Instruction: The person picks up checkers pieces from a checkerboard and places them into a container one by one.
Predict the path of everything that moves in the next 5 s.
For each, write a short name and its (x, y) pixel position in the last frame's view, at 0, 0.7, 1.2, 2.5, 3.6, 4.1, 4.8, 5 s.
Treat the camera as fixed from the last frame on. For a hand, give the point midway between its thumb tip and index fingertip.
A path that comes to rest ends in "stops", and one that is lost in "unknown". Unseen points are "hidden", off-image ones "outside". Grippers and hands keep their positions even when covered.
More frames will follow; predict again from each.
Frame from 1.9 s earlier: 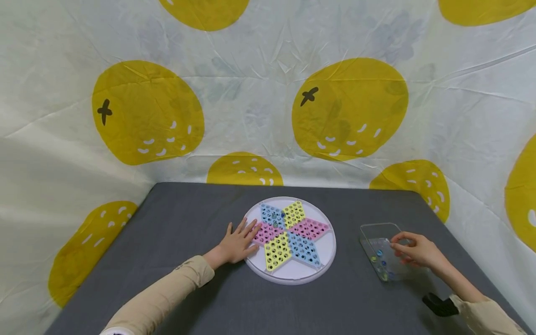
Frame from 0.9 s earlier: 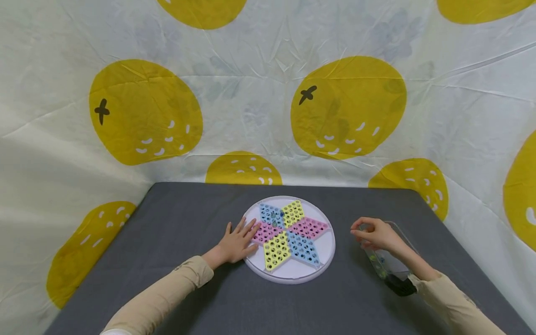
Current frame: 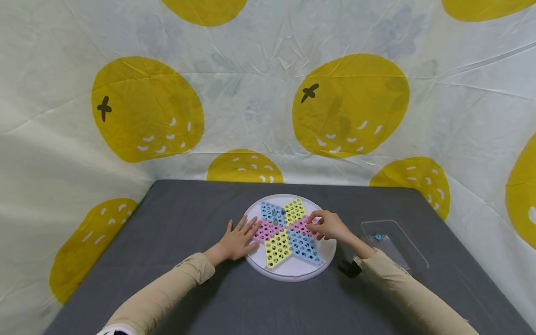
clear green glass marble: (276, 221) (276, 221) (276, 221) (275, 222) (288, 227) (304, 231) (327, 235) (332, 236)
right hand: (313, 228) (297, 225) (288, 224) (280, 224) (293, 227) (310, 231) (333, 239) (338, 239)

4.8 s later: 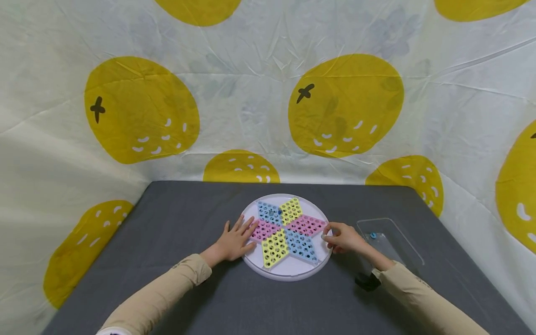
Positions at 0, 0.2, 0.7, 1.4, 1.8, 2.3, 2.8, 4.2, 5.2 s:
clear green glass marble: (323, 234) (329, 235) (339, 234) (355, 234) (366, 232) (381, 236) (384, 256) stops
right hand: (329, 238) (335, 238) (345, 238) (361, 235) (372, 235) (387, 238) (395, 241) (369, 230) (330, 217)

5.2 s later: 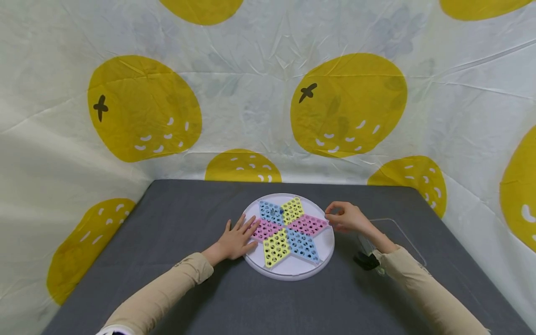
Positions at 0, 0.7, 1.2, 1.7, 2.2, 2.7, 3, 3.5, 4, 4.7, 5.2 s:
dark blue glass marble: (281, 211) (281, 211) (281, 211) (281, 211) (281, 211) (281, 212) (281, 212) (283, 215) (289, 219) (299, 224) (314, 230)
right hand: (332, 217) (305, 217) (296, 217) (288, 215) (286, 212) (286, 214) (287, 214) (288, 216) (294, 220) (305, 227) (319, 233)

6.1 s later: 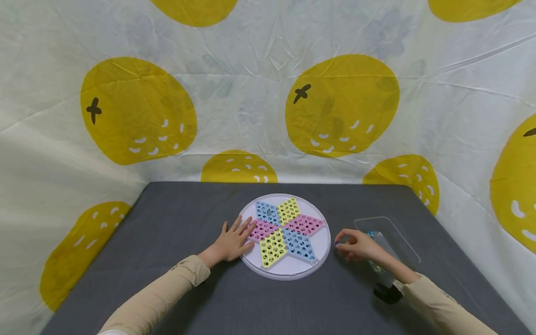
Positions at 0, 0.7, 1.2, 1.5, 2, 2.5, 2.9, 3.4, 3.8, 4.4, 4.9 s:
dark blue glass marble: (337, 244) (352, 243) (370, 244) (379, 245) (387, 247) (388, 247) (391, 252) (396, 258) (400, 262) stops
right hand: (342, 246) (359, 246) (378, 247) (386, 248) (395, 250) (394, 249) (396, 248) (392, 243) (377, 238) (344, 228) (319, 226)

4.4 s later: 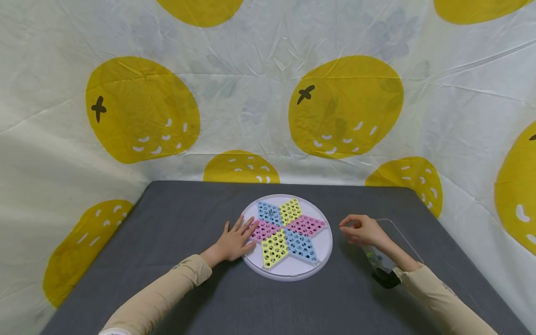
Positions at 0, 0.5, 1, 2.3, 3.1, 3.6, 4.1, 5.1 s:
clear teal glass marble: (271, 213) (271, 213) (271, 213) (271, 213) (271, 214) (273, 214) (279, 217) (304, 225)
right hand: (347, 229) (321, 227) (295, 223) (277, 213) (276, 215) (278, 215) (284, 219) (310, 228)

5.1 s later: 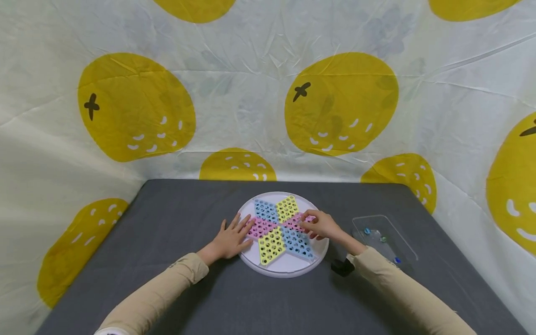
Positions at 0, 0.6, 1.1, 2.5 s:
clear teal glass marble: (301, 222) (322, 232) (336, 234) (379, 236)
right hand: (306, 225) (328, 235) (342, 237) (387, 239)

